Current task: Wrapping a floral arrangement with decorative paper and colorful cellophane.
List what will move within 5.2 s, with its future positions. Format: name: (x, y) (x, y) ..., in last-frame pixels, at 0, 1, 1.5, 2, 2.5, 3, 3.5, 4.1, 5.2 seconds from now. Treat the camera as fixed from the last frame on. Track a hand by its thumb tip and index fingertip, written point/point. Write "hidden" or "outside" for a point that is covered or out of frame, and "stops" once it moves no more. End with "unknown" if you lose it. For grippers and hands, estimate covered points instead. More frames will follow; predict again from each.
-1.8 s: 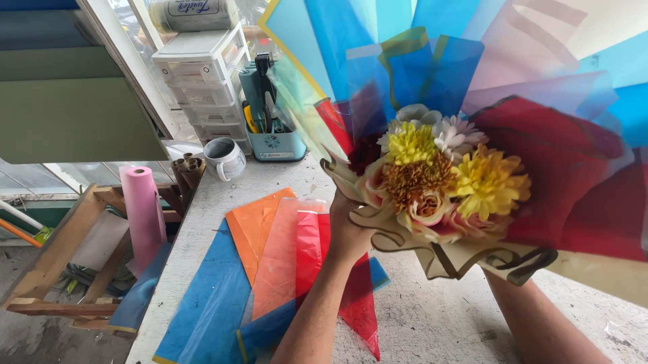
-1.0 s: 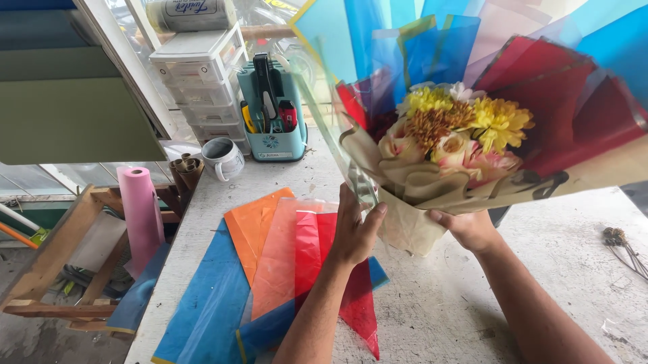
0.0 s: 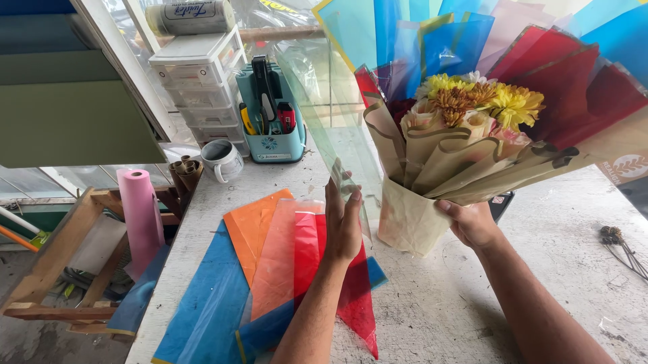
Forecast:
wrapped flower bouquet: (458, 121) (472, 133) (439, 141) (423, 147) (422, 151) (411, 155) (404, 158) (402, 181) (411, 204)
clear cellophane sheet: (326, 126) (284, 123) (287, 147) (269, 157) (256, 170) (255, 176) (279, 211) (273, 231) (316, 202)
left hand: (357, 192)/(339, 165) (343, 180)/(321, 162) (315, 193)/(340, 177) (322, 202)/(338, 191) (318, 208)/(324, 217) (308, 211)/(316, 218) (290, 200)/(306, 190) (265, 196)/(271, 171) (290, 183)/(303, 177)
right hand: (440, 199)/(439, 183) (449, 217)/(441, 201) (438, 230)/(428, 208) (435, 239)/(423, 205) (452, 244)/(441, 212) (444, 229)/(435, 196) (447, 228)/(436, 195) (479, 246)/(446, 206) (449, 229)/(448, 165)

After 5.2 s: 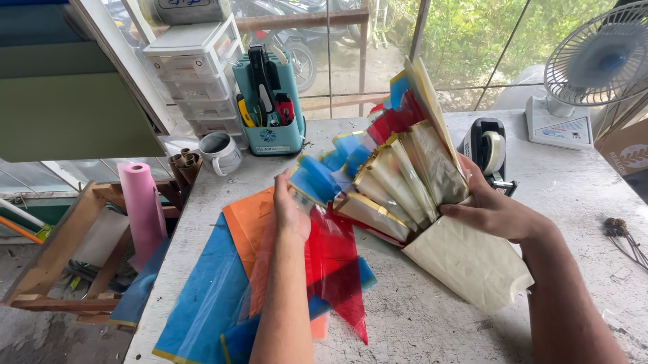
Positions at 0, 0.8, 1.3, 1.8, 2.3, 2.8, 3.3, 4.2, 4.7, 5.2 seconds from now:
wrapped flower bouquet: (410, 192) (411, 172) (419, 124) (429, 123) (434, 121) (428, 133) (437, 128) (427, 119) (434, 121) (424, 124)
clear cellophane sheet: (314, 192) (329, 175) (313, 144) (290, 124) (286, 122) (281, 128) (284, 124) (285, 111) (286, 108) (282, 106)
left hand: (286, 173)/(301, 168) (366, 207)/(368, 216) (360, 180)/(361, 184) (364, 189)/(362, 180) (367, 190)/(365, 181) (371, 193)/(370, 182) (376, 197)/(376, 185) (410, 202)/(353, 170) (407, 202)/(372, 176) (400, 202)/(369, 179)
right hand: (449, 217)/(448, 151) (431, 185)/(459, 137) (437, 175)/(490, 117) (439, 189)/(472, 153) (423, 191)/(455, 155) (426, 191)/(447, 161) (457, 219)/(470, 196) (464, 241)/(470, 222) (419, 196)/(423, 178) (412, 193)/(411, 180)

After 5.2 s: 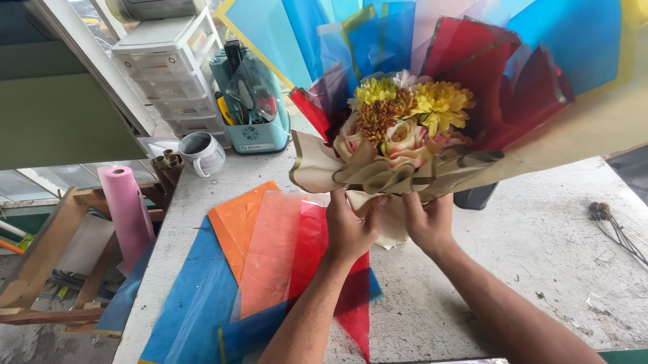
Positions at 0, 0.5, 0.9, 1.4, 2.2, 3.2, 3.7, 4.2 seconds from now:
right hand: (400, 191)/(399, 178) (398, 187)/(401, 178) (403, 187)/(406, 171) (403, 189)/(405, 173) (407, 187)/(411, 170) (411, 184)/(415, 165) stops

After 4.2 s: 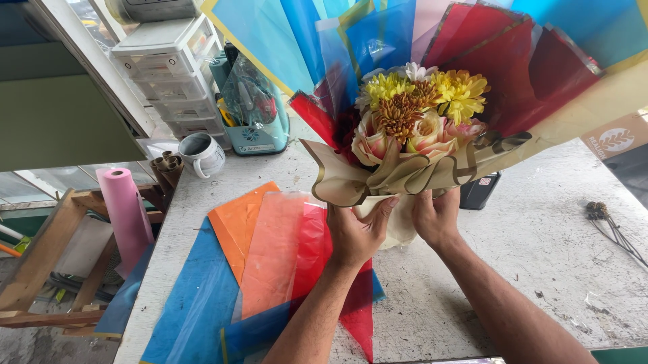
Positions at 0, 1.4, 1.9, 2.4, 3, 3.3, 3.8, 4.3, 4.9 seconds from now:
wrapped flower bouquet: (420, 121) (420, 118) (397, 118) (332, 120) (366, 121) (393, 118) (405, 120) (418, 125) (423, 124)
clear cellophane sheet: (263, 111) (262, 112) (270, 109) (277, 112) (285, 114) (273, 124) (273, 126) (278, 130) (282, 139)
left hand: (397, 199)/(357, 179) (396, 199)/(356, 177) (381, 196)/(359, 170) (348, 205)/(340, 178) (363, 189)/(333, 163) (386, 193)/(344, 166) (399, 198)/(357, 176) (403, 200)/(355, 171) (396, 200)/(328, 173)
right hand: (410, 186)/(416, 166) (409, 191)/(414, 168) (397, 205)/(409, 171) (376, 254)/(379, 180) (396, 208)/(416, 147) (393, 204)/(415, 152) (407, 195)/(417, 164) (412, 194)/(418, 165) (410, 191)/(416, 175)

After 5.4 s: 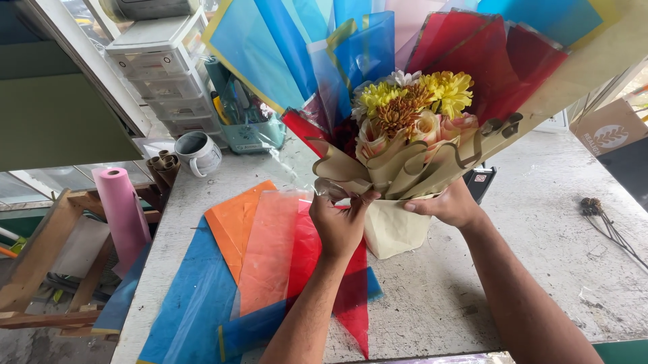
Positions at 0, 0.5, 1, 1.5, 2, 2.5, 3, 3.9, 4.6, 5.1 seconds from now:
clear cellophane sheet: (278, 147) (280, 144) (261, 136) (281, 136) (292, 132) (289, 126) (282, 114) (277, 109) (285, 105) (296, 94)
left hand: (379, 193)/(344, 185) (369, 188)/(344, 184) (360, 179)/(345, 203) (368, 180)/(354, 198) (372, 194)/(362, 205) (379, 195)/(368, 192) (380, 189)/(363, 187) (374, 187)/(361, 175) (376, 191)/(359, 180) (428, 221)/(361, 178)
right hand: (399, 207)/(404, 179) (400, 198)/(402, 175) (397, 200)/(398, 176) (398, 195)/(400, 177) (394, 196)/(398, 182) (395, 192)/(400, 184) (393, 194)/(400, 180) (387, 203)/(399, 192) (387, 196)/(398, 198) (408, 201)/(393, 203)

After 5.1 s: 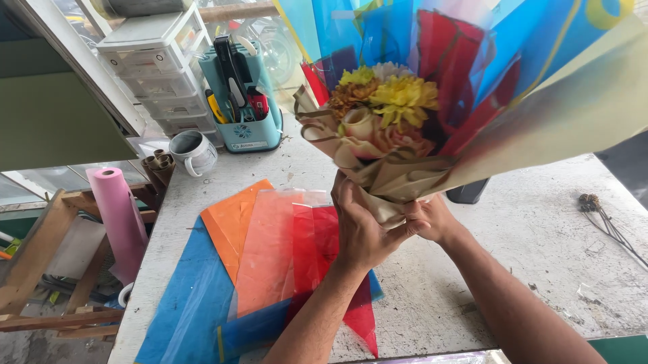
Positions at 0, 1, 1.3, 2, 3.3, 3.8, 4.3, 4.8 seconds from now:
wrapped flower bouquet: (405, 111) (373, 111) (366, 113) (335, 113) (322, 124) (318, 123) (310, 123) (306, 128)
clear cellophane sheet: (294, 91) (444, 91) (437, 103) (405, 113) (400, 143) (398, 142) (397, 140) (392, 141)
strip of clear tape: hidden hidden hidden hidden (479, 140) (491, 150) (487, 187) (406, 190)
left hand: (429, 221)/(360, 178) (390, 200)/(318, 163) (389, 198)/(322, 166) (384, 203)/(330, 168) (384, 201)/(374, 178) (382, 199)/(366, 174) (380, 197)/(374, 186) (385, 200)/(366, 178)
right hand: (408, 200)/(393, 202) (388, 193)/(385, 186) (398, 187)/(389, 193) (389, 192)/(382, 196) (482, 148)/(493, 145) (490, 160)/(501, 148) (483, 205)/(498, 187) (418, 203)/(409, 174)

